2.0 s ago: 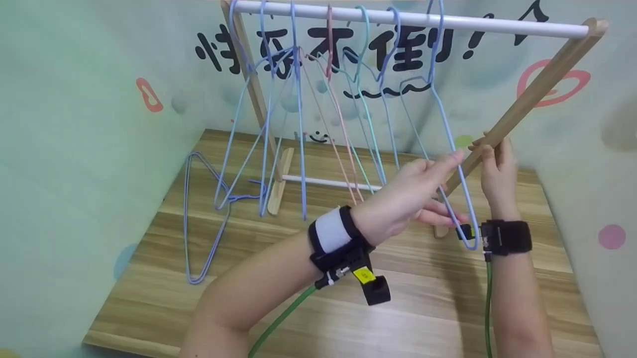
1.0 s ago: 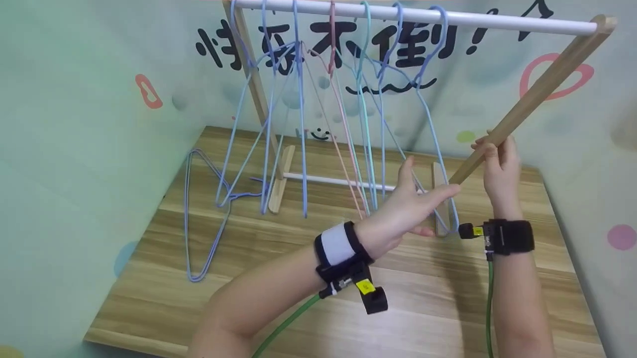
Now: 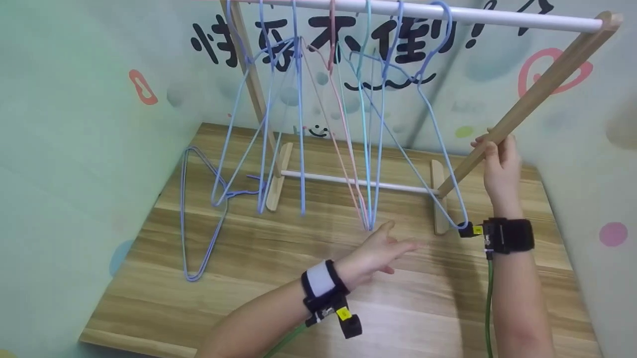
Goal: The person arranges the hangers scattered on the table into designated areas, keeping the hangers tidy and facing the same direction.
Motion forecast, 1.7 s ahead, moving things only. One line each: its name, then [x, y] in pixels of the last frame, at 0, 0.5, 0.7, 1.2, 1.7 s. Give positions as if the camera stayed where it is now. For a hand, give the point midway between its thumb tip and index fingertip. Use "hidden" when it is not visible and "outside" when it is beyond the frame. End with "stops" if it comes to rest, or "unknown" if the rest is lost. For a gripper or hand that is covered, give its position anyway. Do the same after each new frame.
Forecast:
left hand: [404, 224] [358, 217] [322, 213] [236, 209] [202, 222]

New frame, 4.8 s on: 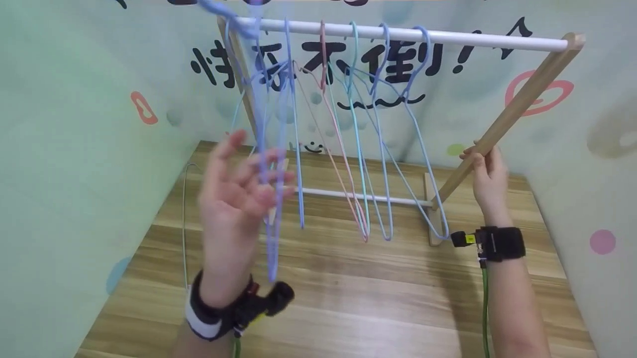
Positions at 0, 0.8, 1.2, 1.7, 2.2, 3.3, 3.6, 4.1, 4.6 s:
blue wire hanger: [269, 119] [414, 186] [426, 161] [466, 140] [465, 144] [447, 149] [443, 147] [439, 147] [443, 143]
left hand: [259, 153] [375, 229] [419, 201] [474, 162] [479, 154] [473, 169] [469, 167] [458, 173] [449, 194]

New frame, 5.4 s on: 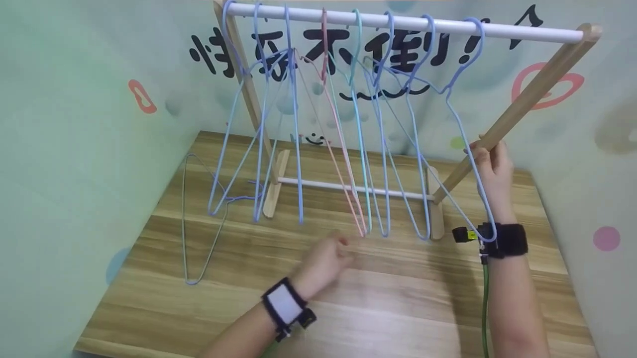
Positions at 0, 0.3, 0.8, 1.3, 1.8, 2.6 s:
blue wire hanger: [201, 216] [201, 216] [200, 214] [201, 215] [208, 205] [270, 207]
left hand: [352, 242] [276, 222] [204, 219] [201, 215] [211, 217] [273, 216]

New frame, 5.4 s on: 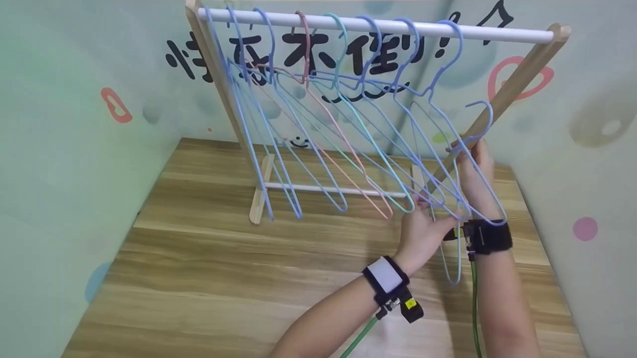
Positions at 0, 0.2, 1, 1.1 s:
blue wire hanger: [444, 194] [446, 196] [485, 200] hidden
left hand: [447, 198] [450, 202] [487, 222] unknown

